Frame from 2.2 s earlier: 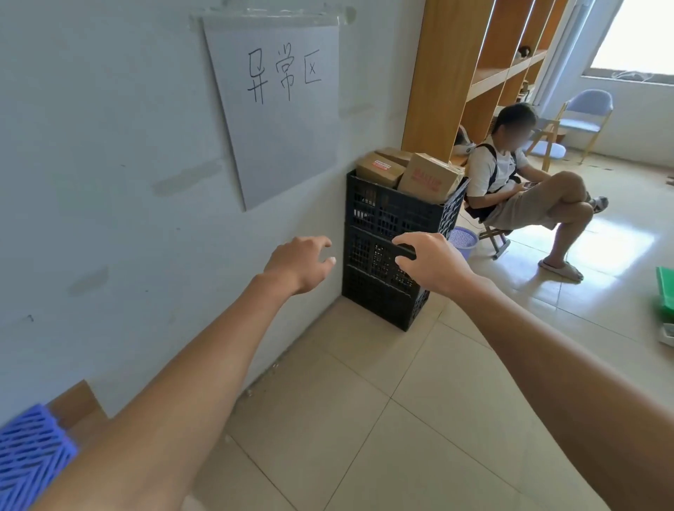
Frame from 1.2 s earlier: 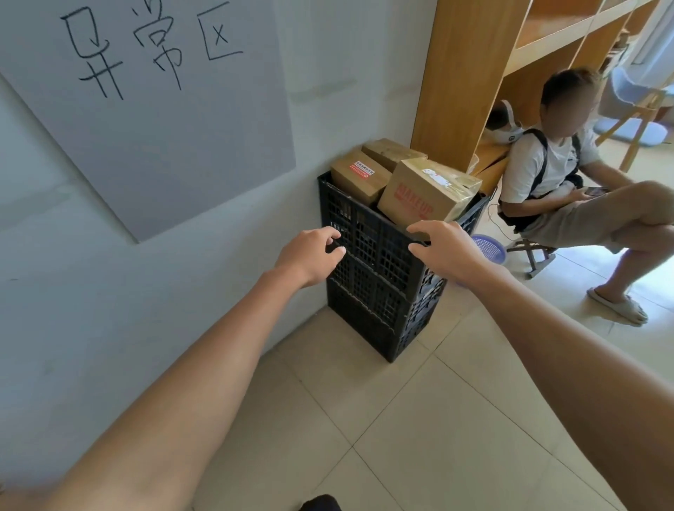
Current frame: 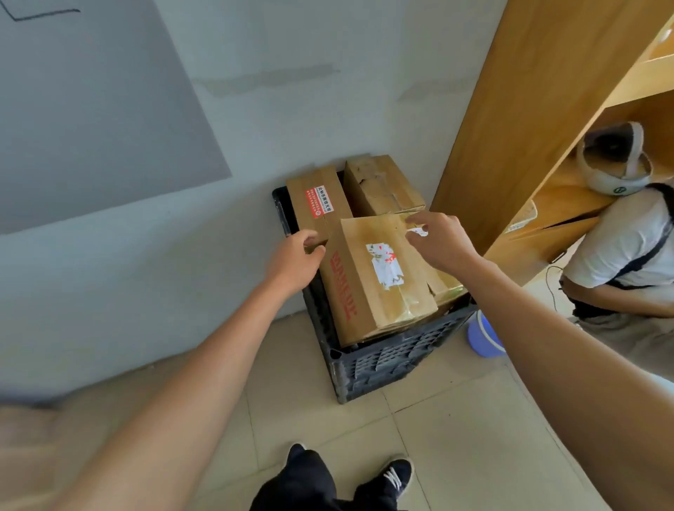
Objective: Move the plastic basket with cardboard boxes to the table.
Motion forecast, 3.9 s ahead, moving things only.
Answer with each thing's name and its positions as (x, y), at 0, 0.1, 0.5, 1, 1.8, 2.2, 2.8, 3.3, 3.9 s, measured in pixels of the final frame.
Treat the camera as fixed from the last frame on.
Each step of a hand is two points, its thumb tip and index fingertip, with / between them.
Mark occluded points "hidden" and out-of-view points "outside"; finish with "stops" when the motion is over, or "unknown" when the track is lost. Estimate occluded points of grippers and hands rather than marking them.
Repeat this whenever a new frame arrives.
black plastic basket: (369, 290) (369, 290) (369, 276) (367, 282) (360, 284) (363, 284) (363, 286) (354, 296) (289, 383)
cardboard box with red and white sticker: (319, 202) (319, 202) (319, 202) (319, 202) (320, 209) (319, 209) (319, 210) (298, 223) (171, 376)
MAKEUP cardboard box with torn red-white sticker: (377, 276) (377, 276) (377, 276) (377, 276) (375, 297) (376, 297) (379, 303) (384, 318) (334, 449)
cardboard box with shredded white sticker: (444, 282) (444, 282) (444, 282) (444, 282) (422, 279) (425, 279) (428, 284) (425, 279) (356, 342)
left hand: (322, 245)/(318, 233) (315, 248)/(308, 236) (311, 257)/(295, 243) (309, 267)/(302, 246) (312, 264)/(295, 248) (309, 267)/(293, 248) (311, 268)/(297, 254) (296, 288)/(294, 279) (207, 469)/(195, 456)
right hand: (409, 230)/(406, 218) (413, 227)/(410, 215) (414, 219)/(411, 209) (437, 211)/(433, 204) (413, 225)/(412, 217) (418, 227)/(414, 209) (421, 226)/(416, 212) (405, 223)/(398, 208) (306, 300)/(292, 283)

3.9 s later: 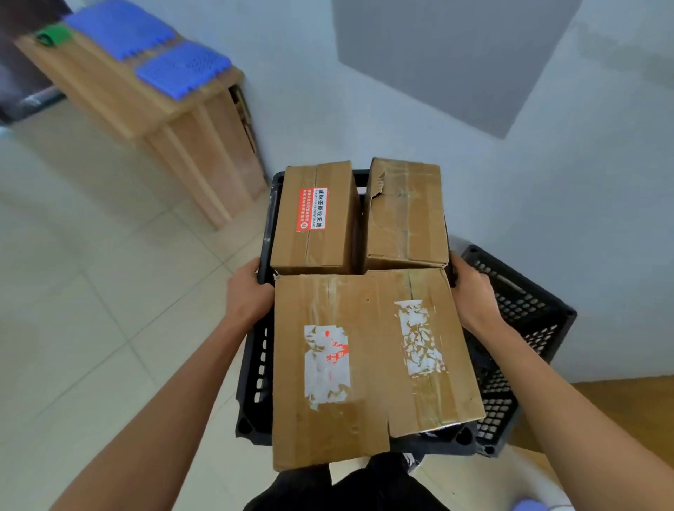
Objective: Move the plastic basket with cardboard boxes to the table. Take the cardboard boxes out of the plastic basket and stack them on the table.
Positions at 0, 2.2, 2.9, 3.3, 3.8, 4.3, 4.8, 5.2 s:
black plastic basket: (358, 311) (46, 93) (32, 54) (46, 51) (53, 50) (59, 50) (57, 47) (51, 47)
cardboard box with red and white sticker: (315, 217) outside outside outside outside outside outside outside
MAKEUP cardboard box with torn red-white sticker: (330, 369) outside outside outside outside outside outside outside
cardboard box with shredded white sticker: (425, 348) (74, 73) (52, 26) (64, 20) (73, 16) (79, 12) (77, 8) outside
left hand: (276, 281)/(279, 268) outside outside outside outside outside outside outside
right hand: (432, 277)/(439, 254) (66, 36)/(61, 29) outside outside outside outside outside outside

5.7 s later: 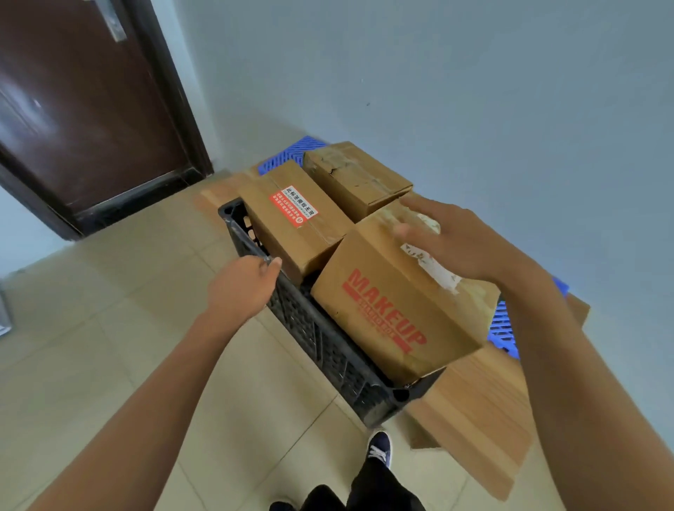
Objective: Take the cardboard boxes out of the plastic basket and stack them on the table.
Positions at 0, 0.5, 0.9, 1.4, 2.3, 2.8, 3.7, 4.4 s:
cardboard box with red and white sticker: (295, 216) (295, 216) (295, 216) (281, 202) (281, 196) (251, 156) (246, 89) (254, 84)
left hand: (275, 255)/(267, 283) (294, 204)/(294, 203) (316, 173)/(324, 170) (292, 180)/(307, 162) (274, 181)/(285, 149) (244, 142)/(254, 102) (213, 105)/(209, 89) (226, 125)/(223, 72)
right hand: (397, 225)/(397, 198) (358, 228)/(376, 184) (341, 204)/(360, 170) (281, 209)/(307, 179) (279, 216)/(307, 189) (266, 183)/(308, 142) (290, 127)/(324, 135) (270, 143)/(319, 113)

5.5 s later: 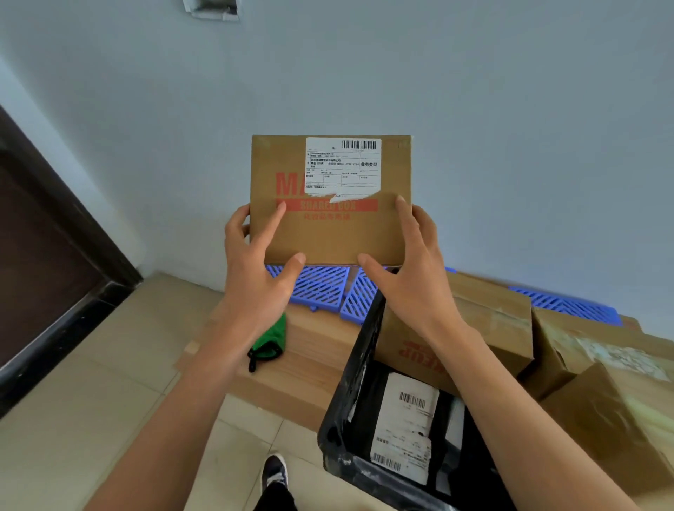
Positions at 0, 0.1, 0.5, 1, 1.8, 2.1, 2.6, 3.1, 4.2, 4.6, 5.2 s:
cardboard box with red and white sticker: (331, 199) (317, 200) (294, 228) (292, 250) (298, 228) stops
MAKEUP cardboard box with torn red-white sticker: (616, 432) (616, 432) (616, 432) (616, 432) (616, 432) (616, 432) (616, 432) (616, 432) (616, 432) (622, 464) (672, 437)
left hand: (299, 254)/(282, 203) (288, 246)/(271, 200) (263, 245)/(257, 216) (269, 267)/(263, 240) (277, 231)/(273, 219) (278, 230)/(274, 217) (280, 220)/(281, 210) (324, 213)/(329, 201) (643, 442)/(635, 397) outside/(634, 395) outside
right hand: (362, 256)/(402, 197) (343, 249)/(378, 195) (299, 250)/(330, 220) (292, 270)/(319, 248) (302, 238)/(312, 227) (302, 236)/(313, 226) (315, 234)/(318, 226) (354, 220)/(360, 207) outside outside outside

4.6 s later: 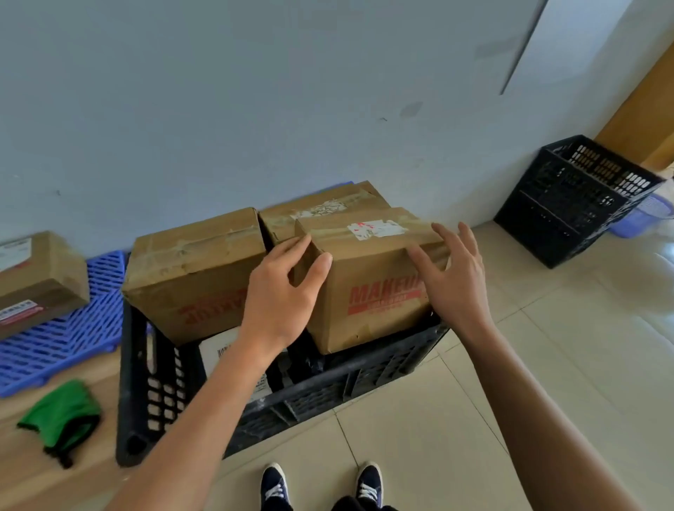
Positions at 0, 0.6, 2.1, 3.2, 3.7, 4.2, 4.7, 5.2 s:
MAKEUP cardboard box with torn red-white sticker: (369, 276) (367, 240) (314, 187) (292, 197) (133, 195) outside (37, 313) (56, 347)
left hand: (327, 255)/(310, 232) (324, 229)/(301, 197) (302, 237)/(232, 188) (288, 213)/(158, 169) (61, 253)/outside outside outside outside
right hand: (410, 245)/(431, 223) (451, 210)/(461, 182) (417, 177)/(419, 148) (388, 188)/(393, 170) (237, 221)/(233, 179) outside (14, 347)/(17, 309) (20, 373)/(44, 339)

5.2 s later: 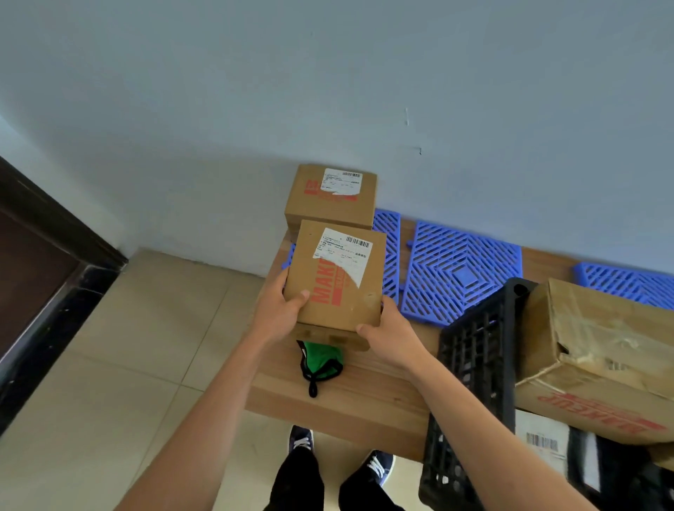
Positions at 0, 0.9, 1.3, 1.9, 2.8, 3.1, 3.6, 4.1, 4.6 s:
MAKEUP cardboard box with torn red-white sticker: (336, 280) (317, 269) (316, 263) stops
left hand: (308, 290)/(307, 266) (289, 272)/(286, 251) (287, 264)/(286, 245) (285, 263)/(278, 242) (602, 336)/(609, 312) outside outside outside outside
right hand: (360, 324)/(374, 297) (337, 305)/(346, 275) (334, 299)/(350, 273) (334, 300)/(343, 274) outside outside outside outside outside

